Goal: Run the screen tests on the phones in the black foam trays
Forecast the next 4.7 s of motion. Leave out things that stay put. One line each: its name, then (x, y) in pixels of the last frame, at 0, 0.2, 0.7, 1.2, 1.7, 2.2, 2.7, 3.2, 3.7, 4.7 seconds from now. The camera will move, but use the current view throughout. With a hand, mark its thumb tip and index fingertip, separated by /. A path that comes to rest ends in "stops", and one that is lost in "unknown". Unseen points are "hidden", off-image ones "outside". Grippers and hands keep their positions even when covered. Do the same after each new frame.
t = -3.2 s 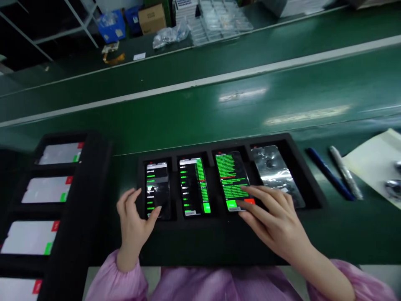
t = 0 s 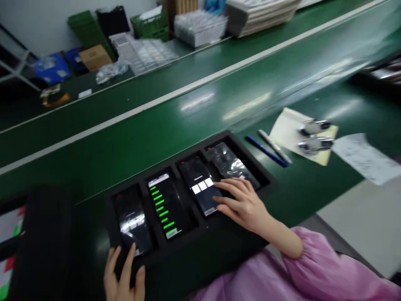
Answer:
left hand: (137, 266)/(131, 251) (137, 266)/(133, 248) (137, 267)/(133, 249) (138, 265)/(133, 248) (137, 267)/(133, 249) (144, 239)/(136, 223) (130, 262)/(112, 248) (137, 258)/(117, 243) (139, 262)/(129, 243) (139, 262)/(130, 244)
right hand: (217, 204)/(214, 199) (217, 203)/(213, 199) (216, 202)/(213, 199) (205, 200)/(200, 189) (181, 219)/(175, 206) (205, 200)/(199, 192) (209, 196)/(196, 186) (219, 199)/(205, 193) (170, 221)/(169, 207) (177, 230)/(175, 220)

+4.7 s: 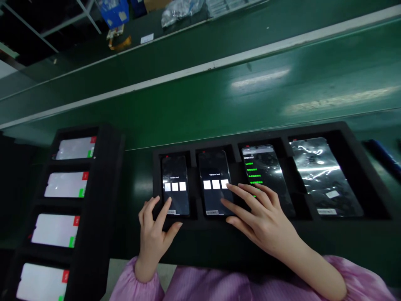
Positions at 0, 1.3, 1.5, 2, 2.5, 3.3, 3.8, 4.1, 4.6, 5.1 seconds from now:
left hand: (176, 218)/(170, 200) (175, 217)/(165, 197) (168, 225)/(160, 208) (176, 224)/(167, 207) (212, 225)/(202, 203) (208, 235)/(196, 210) (209, 203)/(198, 183) (200, 202)/(194, 186) (224, 216)/(205, 196) (229, 222)/(214, 197)
right hand: (228, 213)/(223, 201) (228, 212)/(223, 201) (227, 211)/(222, 201) (229, 201)/(227, 186) (292, 221)/(274, 206) (311, 221)/(300, 209) (210, 179)/(206, 147) (179, 134)/(186, 114) (272, 211)/(255, 194) (302, 215)/(279, 204)

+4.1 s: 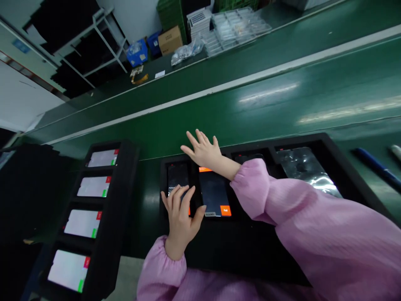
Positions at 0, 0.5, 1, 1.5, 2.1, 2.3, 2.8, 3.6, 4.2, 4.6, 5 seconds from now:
left hand: (198, 203)/(193, 189) (219, 217)/(203, 199) (223, 221)/(211, 200) (163, 200)/(158, 188) (171, 201)/(162, 186) (173, 202)/(163, 187) (173, 204)/(165, 191) (177, 205)/(166, 190) (175, 183)/(172, 172) (176, 180)/(177, 175) (177, 179)/(173, 168)
right hand: (182, 146)/(188, 131) (252, 207)/(240, 194) (285, 215)/(266, 205) (285, 211)/(267, 202) (285, 209)/(270, 211) (287, 207)/(272, 211) (282, 208)/(269, 213) (284, 214)/(265, 214) (277, 207)/(266, 210) (252, 170)/(250, 164) (260, 169)/(250, 164)

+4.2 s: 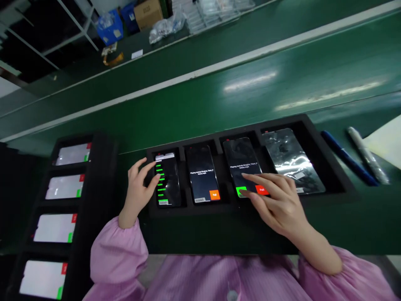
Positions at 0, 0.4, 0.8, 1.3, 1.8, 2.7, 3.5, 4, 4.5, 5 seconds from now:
left hand: (158, 175)/(155, 165) (159, 172)/(160, 167) (160, 171)/(156, 160) (162, 174)/(160, 167) (163, 175)/(161, 168) (199, 217)/(197, 200) (188, 169)/(194, 171) (187, 165)/(194, 161) (185, 167)/(193, 161) (185, 167)/(193, 162)
right hand: (255, 190)/(245, 194) (233, 156)/(231, 151) (240, 155)/(232, 151) (235, 157)/(231, 152) (206, 198)/(204, 188) (266, 165)/(250, 159) (258, 193)/(251, 184) (272, 192)/(256, 180) (284, 189)/(270, 175) (281, 187)/(261, 179)

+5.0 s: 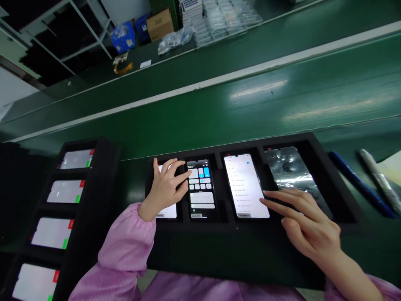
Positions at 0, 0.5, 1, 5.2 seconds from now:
black foam tray with four white-screen phones: (59, 212) (59, 212) (59, 212) (200, 206)
left hand: (184, 179)/(191, 174) (180, 180)/(188, 172) (183, 179)/(192, 173) (136, 168)/(147, 159)
right hand: (281, 211)/(260, 200) (265, 215)/(251, 207) (264, 212)/(249, 206) outside

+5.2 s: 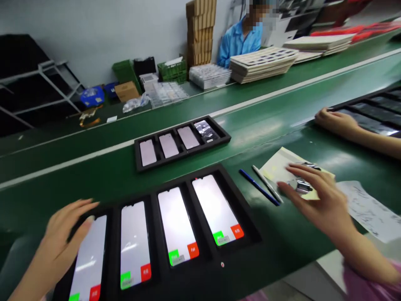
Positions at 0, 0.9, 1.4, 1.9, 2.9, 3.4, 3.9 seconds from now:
black foam tray with four white-screen phones: (157, 237) (163, 227) stops
clear screen film with red tab: (216, 209) (216, 209) (217, 224) (214, 214) (205, 183) (223, 210) (223, 210)
clear screen film with barcode label: (177, 226) (177, 226) (177, 226) (177, 226) (177, 226) (179, 230) (180, 235)
left hand: (94, 216)/(108, 204) (190, 208)/(190, 198) (197, 227)/(205, 240) (179, 195)/(191, 194) (164, 219)/(167, 221) unknown
right hand: (279, 181)/(279, 166) (210, 199)/(212, 203) unknown

